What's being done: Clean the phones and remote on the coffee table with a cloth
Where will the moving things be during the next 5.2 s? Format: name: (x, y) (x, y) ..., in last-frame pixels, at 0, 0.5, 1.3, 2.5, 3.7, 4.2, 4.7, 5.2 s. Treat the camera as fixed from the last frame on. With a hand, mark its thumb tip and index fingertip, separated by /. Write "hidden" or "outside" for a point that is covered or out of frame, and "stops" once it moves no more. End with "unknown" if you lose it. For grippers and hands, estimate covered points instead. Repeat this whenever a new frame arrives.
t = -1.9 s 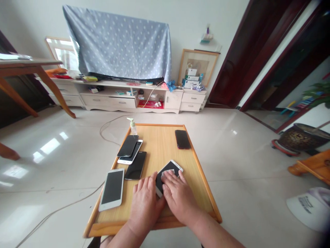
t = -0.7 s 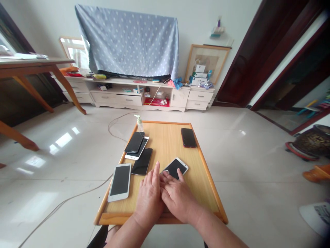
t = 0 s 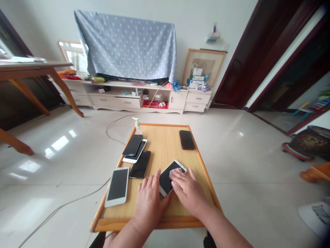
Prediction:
white smartphone: (171, 176) (170, 177) (168, 178) (161, 181) (183, 146) (184, 142) (183, 140) (182, 139)
small white cleaning cloth: (175, 172) (183, 166) (175, 167) (189, 170) stops
left hand: (166, 192)/(160, 170) (165, 193)/(161, 173) (164, 194)/(161, 174) (160, 192)/(151, 169) (158, 193)/(156, 180) (159, 193)/(158, 181) stops
right hand: (175, 183)/(168, 177) (181, 177)/(177, 168) (174, 180)/(169, 172) (164, 193)/(165, 196) (190, 150)/(189, 152) (192, 147)/(191, 147) (192, 144)/(191, 145) (186, 146)/(192, 144)

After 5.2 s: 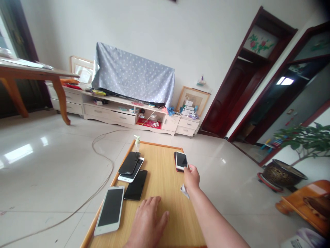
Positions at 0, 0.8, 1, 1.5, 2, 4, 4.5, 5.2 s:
large black smartphone: (129, 163) (129, 163) (129, 163) (129, 163) (129, 163) hidden hidden (152, 171)
left hand: (164, 212)/(162, 202) (163, 213)/(161, 203) (163, 215)/(161, 204) (160, 219)/(159, 205) (138, 219)/(144, 207) (144, 210)/(145, 189) (146, 211)/(144, 192) (147, 209)/(143, 189)
right hand: (184, 167)/(189, 166) (178, 165)/(187, 161) (178, 165)/(186, 161) (162, 176)/(164, 167) (127, 177)/(130, 165) unknown

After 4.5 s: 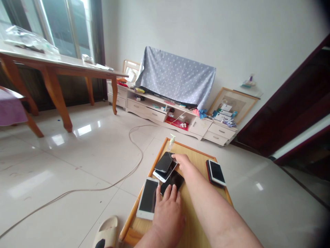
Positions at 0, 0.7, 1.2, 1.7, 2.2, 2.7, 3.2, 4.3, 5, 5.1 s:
large black smartphone: hidden (185, 173) (192, 197) (183, 185) (191, 194) (202, 222) (204, 217) (205, 218) (203, 222) (201, 221)
small white cleaning cloth: (225, 210) (225, 210) (225, 210) (225, 210) (225, 210) (225, 210) (225, 210) (238, 212) (229, 215) (227, 214)
left hand: (188, 215)/(183, 193) (189, 214)/(182, 190) (181, 210)/(180, 194) (172, 207)/(174, 189) (179, 208)/(176, 189) (184, 215)/(186, 197) (215, 247)/(203, 209) outside/(216, 222) outside/(213, 227) outside/(212, 226)

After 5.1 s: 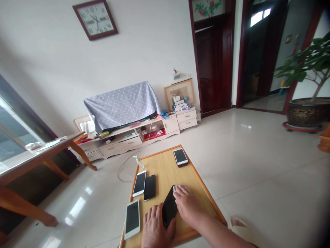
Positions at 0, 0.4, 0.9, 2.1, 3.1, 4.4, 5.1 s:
large black smartphone: (170, 205) (171, 204) (173, 205) (170, 204) (171, 200) (174, 201) (176, 200)
small white cleaning cloth: (176, 188) (175, 196) (172, 198) (175, 186) (167, 194) (178, 190) (174, 199)
right hand: (178, 199)/(172, 192) (170, 212)/(168, 199) (168, 213)/(166, 200) (172, 196)/(170, 187) (165, 207)/(163, 196) (174, 205)/(173, 193) (172, 213)/(170, 202)

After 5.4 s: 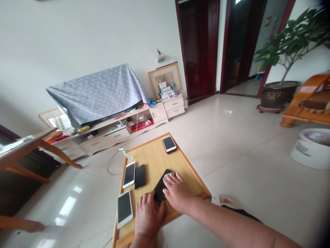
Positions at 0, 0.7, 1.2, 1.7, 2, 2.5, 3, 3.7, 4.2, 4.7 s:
small white cleaning cloth: (168, 176) (164, 183) (165, 183) (166, 182) (167, 176) (163, 182) (162, 183) (164, 179) stops
right hand: (164, 190)/(163, 180) (162, 197)/(160, 189) (163, 197)/(160, 188) (163, 194)/(161, 186) (163, 190)/(162, 180) (161, 194)/(158, 184) (160, 196)/(157, 186) (161, 193)/(158, 186) (160, 190)/(158, 183) (160, 195)/(158, 188)

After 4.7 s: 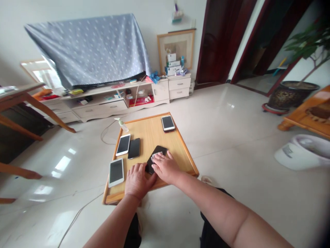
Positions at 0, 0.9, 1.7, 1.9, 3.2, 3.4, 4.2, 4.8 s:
small white cleaning cloth: (157, 155) (157, 153) (155, 156) (157, 152) (157, 151) (153, 157) (157, 150) (150, 154)
right hand: (152, 166)/(150, 160) (153, 163)/(151, 157) (152, 165)/(150, 159) (152, 164)/(150, 158) (153, 160)/(151, 155) (149, 167)/(148, 160) (152, 160)/(151, 154) (147, 160)/(145, 156)

